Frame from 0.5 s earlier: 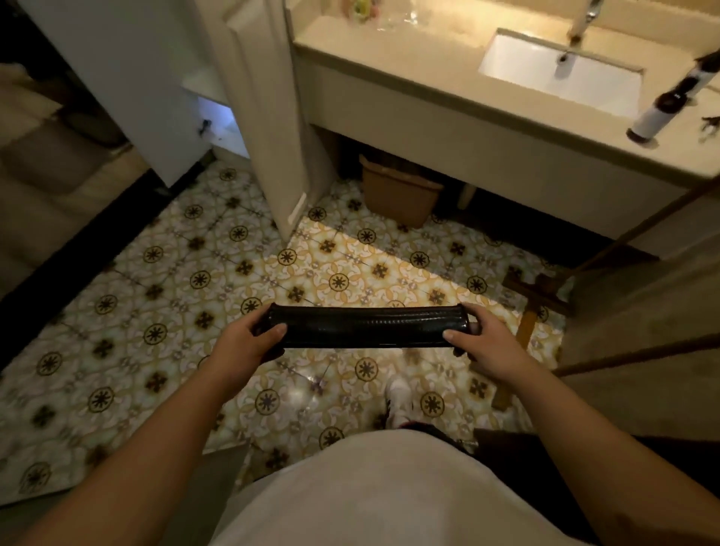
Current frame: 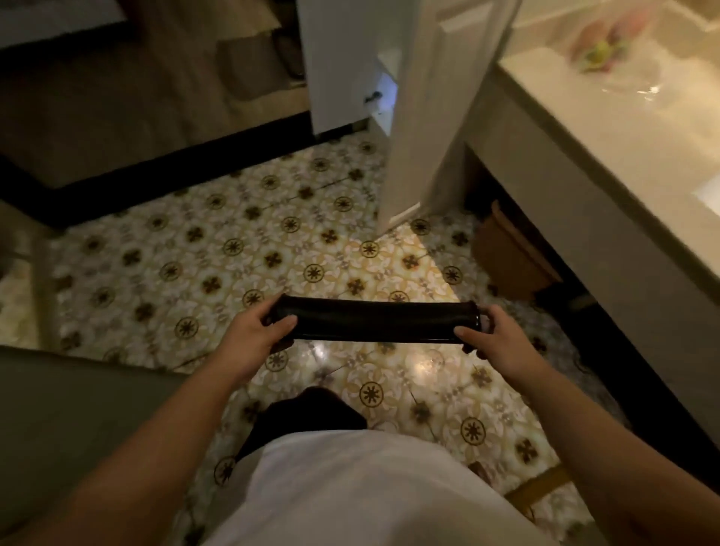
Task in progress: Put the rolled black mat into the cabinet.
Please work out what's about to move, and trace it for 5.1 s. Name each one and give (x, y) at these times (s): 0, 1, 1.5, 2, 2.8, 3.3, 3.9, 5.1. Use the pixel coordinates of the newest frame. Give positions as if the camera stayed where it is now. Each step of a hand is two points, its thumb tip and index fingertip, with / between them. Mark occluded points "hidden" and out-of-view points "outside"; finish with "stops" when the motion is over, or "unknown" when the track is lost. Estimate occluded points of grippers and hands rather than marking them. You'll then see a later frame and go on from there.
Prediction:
rolled black mat: (377, 320) (234, 214) (224, 133) (206, 83) (235, 16) outside outside outside
left hand: (294, 317)/(290, 294) (156, 243)/(149, 234) (157, 154)/(151, 144) (144, 92)/(138, 78) (182, 2)/outside outside outside outside
right hand: (454, 329)/(464, 312) (297, 188)/(301, 174) (280, 114)/(282, 106) (261, 73)/(264, 69) (280, 23)/(292, 22) (331, 9)/(344, 12) (336, 0)/(351, 9) (390, 22)/(402, 26)

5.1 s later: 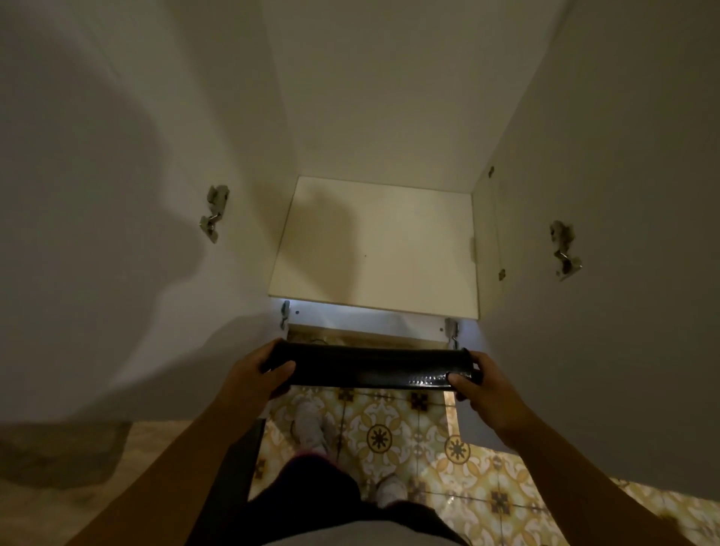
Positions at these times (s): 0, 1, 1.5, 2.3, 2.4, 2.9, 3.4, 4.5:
rolled black mat: (374, 367) (348, 334) (346, 320) (342, 315) (342, 315) (340, 312) (326, 298) (310, 286)
left hand: (291, 364)/(296, 347) (311, 330)/(307, 319) (313, 320)/(309, 308) (317, 327)/(309, 316) (318, 328)/(310, 318) (320, 332)/(308, 322) (321, 320)/(306, 318) (311, 310)/(298, 307)
right hand: (451, 377)/(454, 356) (381, 339)/(389, 331) (376, 323)/(384, 313) (370, 313)/(376, 314) (370, 312)/(375, 313) (337, 312)/(351, 309) (313, 313)/(330, 299) (305, 310)/(314, 290)

